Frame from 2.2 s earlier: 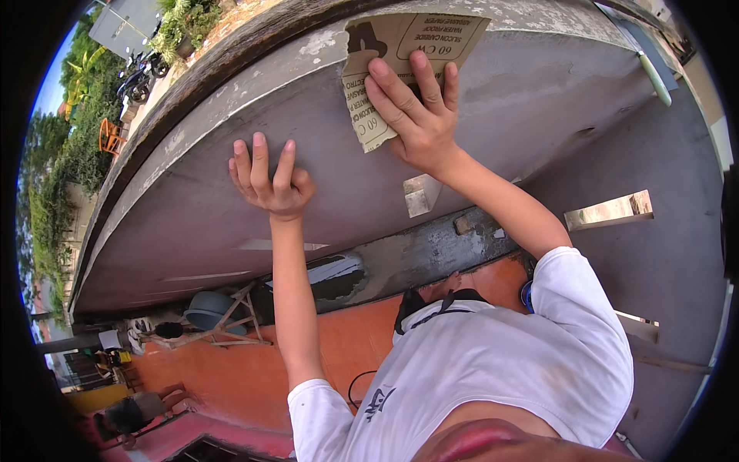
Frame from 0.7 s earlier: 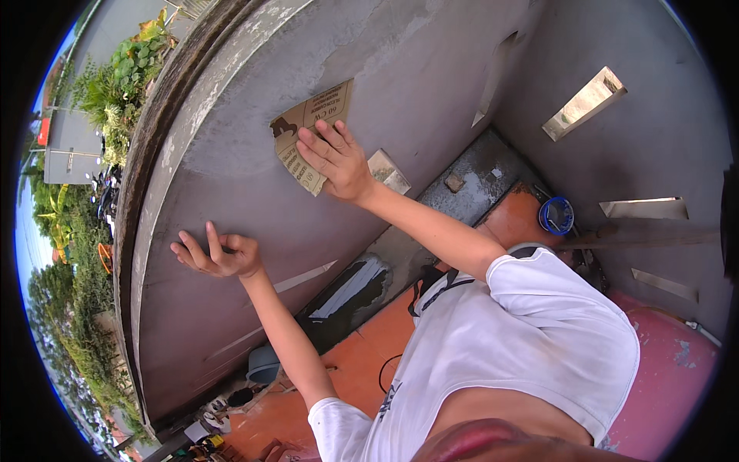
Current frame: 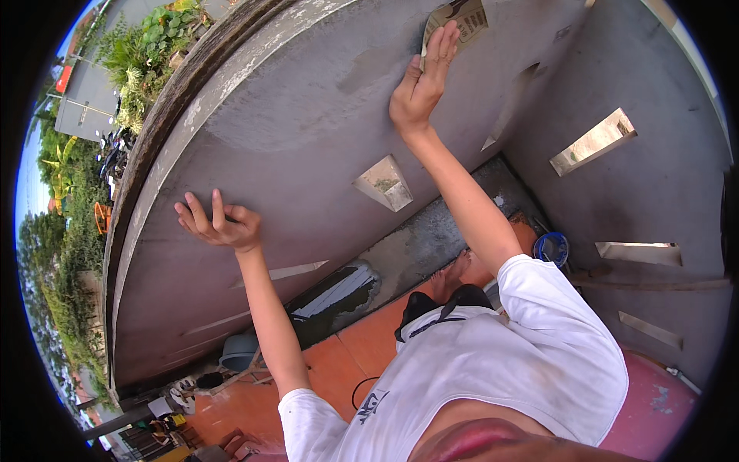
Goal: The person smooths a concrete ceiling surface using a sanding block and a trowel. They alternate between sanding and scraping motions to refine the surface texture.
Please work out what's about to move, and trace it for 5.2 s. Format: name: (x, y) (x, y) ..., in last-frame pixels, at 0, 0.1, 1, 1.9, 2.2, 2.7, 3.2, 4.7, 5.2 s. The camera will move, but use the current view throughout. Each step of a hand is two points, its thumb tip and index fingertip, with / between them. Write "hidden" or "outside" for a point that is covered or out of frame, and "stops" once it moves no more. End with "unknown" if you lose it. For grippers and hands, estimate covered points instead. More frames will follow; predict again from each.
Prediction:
sandpaper sheet, dark with tan printed back: (453, 28) (352, 135) (559, 249) outside outside outside outside (497, 8) (528, 7)
putty knife with pale green handle: hidden hidden outside (566, 188) (319, 241) (237, 209) (235, 212) (238, 219) (239, 220)
left hand: (223, 207)/(218, 187) (221, 209)/(215, 190) outside (525, 170)/(527, 165) (293, 222)/(286, 223) (215, 206)/(213, 213) (216, 210)/(215, 217) (212, 223)/(212, 229) (212, 225)/(211, 231)
right hand: (402, 88)/(405, 46) (365, 164)/(340, 138) (568, 256)/(559, 251) unknown

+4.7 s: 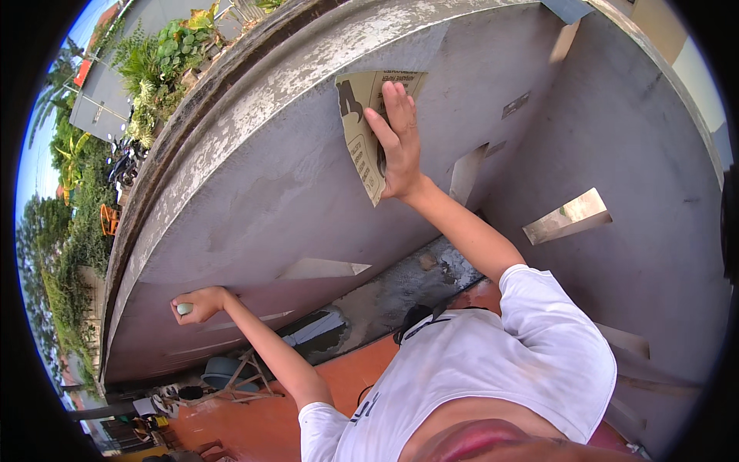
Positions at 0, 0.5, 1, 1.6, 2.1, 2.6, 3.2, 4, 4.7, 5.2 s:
sandpaper sheet, dark with tan printed back: (372, 125) (429, 104) (373, 109) (412, 66) (360, 130) (416, 74) (295, 175) (314, 156) (288, 159) (422, 13)
right hand: (351, 178)/(364, 109) (416, 120)/(447, 81) (361, 132)/(390, 81) (390, 97)/(423, 43) (357, 160)/(372, 111) (388, 86)/(427, 29) (312, 185)/(316, 142) (335, 160)/(340, 118) (315, 170)/(308, 124) (422, 46)/outside

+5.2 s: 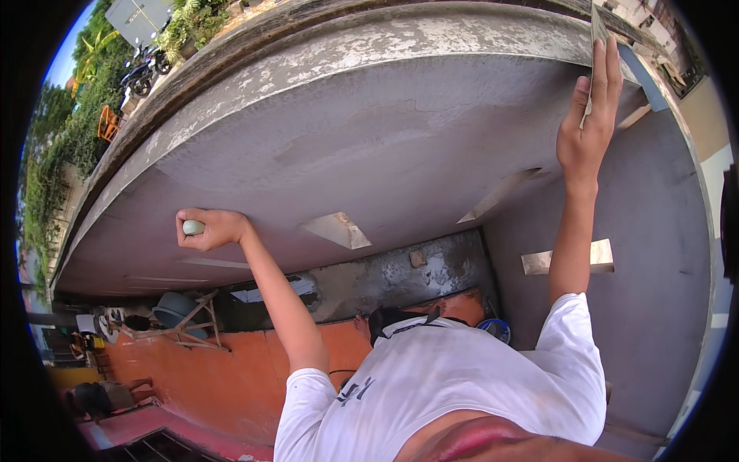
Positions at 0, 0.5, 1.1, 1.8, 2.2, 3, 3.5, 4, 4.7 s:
sandpaper sheet, dark with tan printed back: (597, 58) (470, 44) (193, 197) (295, 322) (348, 328) (415, 331) (449, 317) (452, 298) (437, 137)
putty knife with pale green handle: (193, 228) (205, 220) (243, 273) (256, 333) (303, 329) (374, 364) (335, 307) (369, 288) (375, 283)
left hand: (181, 214)/(182, 219) (192, 204)/(193, 212) (244, 258)/(243, 255) (264, 328)/(275, 320) (323, 324)/(327, 314) (377, 330)/(378, 338) (299, 301)/(324, 298) (375, 293)/(378, 284) (377, 286)/(382, 279)
right hand: (579, 76)/(597, 38) (442, 76)/(461, 23) (206, 228)/(188, 186) (315, 342)/(293, 321) (348, 342)/(346, 320) (425, 347)/(428, 320) (464, 324)/(462, 308) (460, 303)/(455, 295) (390, 158)/(412, 116)

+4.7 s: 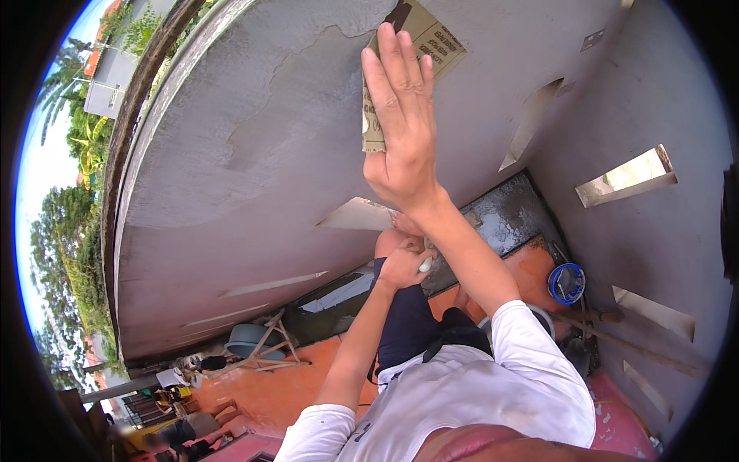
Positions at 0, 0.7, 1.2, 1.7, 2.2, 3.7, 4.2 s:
sandpaper sheet, dark with tan printed back: (406, 67) (405, 34) (276, 154) (263, 190) (239, 203) (169, 173) outside
putty knife with pale green handle: (426, 262) (408, 248) (413, 240) (421, 230) (420, 230) (409, 235) (405, 238)
left hand: (429, 265)/(432, 256) (411, 253)/(409, 240) (418, 246)/(418, 231) (427, 239)/(422, 225) (424, 235)/(420, 220) (414, 240)/(413, 225) (411, 238)/(409, 229)
right hand: (366, 115)/(358, 54) (364, 63)/(377, 2) (268, 189)/(231, 179) (268, 221)/(235, 206) (246, 227)/(211, 210) (198, 195)/(151, 195) outside

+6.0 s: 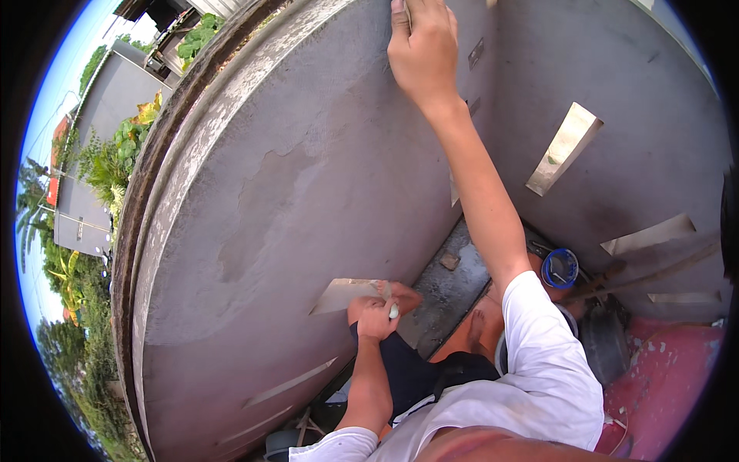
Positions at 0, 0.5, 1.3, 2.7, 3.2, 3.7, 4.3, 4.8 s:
sandpaper sheet, dark with tan printed back: (410, 14) (493, 49) (414, 19) hidden outside (403, 7) (354, 24) (321, 71)
putty knife with pale green handle: (393, 307) (393, 303) (394, 298) (395, 294) (396, 285) (398, 282) stops
left hand: (397, 313)/(394, 303) (396, 310)/(392, 298) (398, 304)/(393, 292) (399, 298)/(395, 288) (400, 293)/(395, 282) (402, 290)/(399, 281) stops
right hand: (397, 0)/outside (523, 45)/(529, 30) (381, 34)/(384, 16) outside (393, 8)/outside outside (330, 60)/(311, 27) (297, 118)/(272, 86)

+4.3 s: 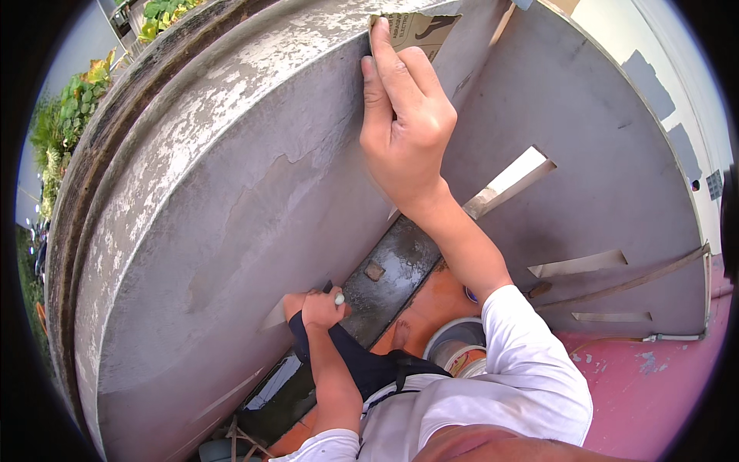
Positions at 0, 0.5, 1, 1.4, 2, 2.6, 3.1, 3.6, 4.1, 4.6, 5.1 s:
sandpaper sheet, dark with tan printed back: (416, 37) (366, 76) (411, 41) (443, 27) (277, 119) (359, 84) (227, 290) (314, 303) (413, 215) (351, 200) (331, 202)
putty knife with pale green handle: (337, 297) (337, 295) (344, 292) (347, 289) (349, 287) (350, 287) (345, 288) stops
left hand: (341, 302)/(337, 294) (343, 301)/(338, 294) (349, 299)/(344, 292) (351, 296)/(345, 287) (353, 295)/(348, 284) (354, 293)/(349, 283) (349, 287)/(341, 276) stops
right hand: (365, 64)/(371, 20) (310, 121)/(304, 74) (357, 68)/(367, 25) (415, 46)/(422, 8) (240, 175)/(203, 147) (302, 118)/(293, 69) (261, 354)/(235, 325) (382, 282)/(352, 266) (480, 227)/(469, 227) (391, 215)/(398, 216) (308, 227)/(329, 177)

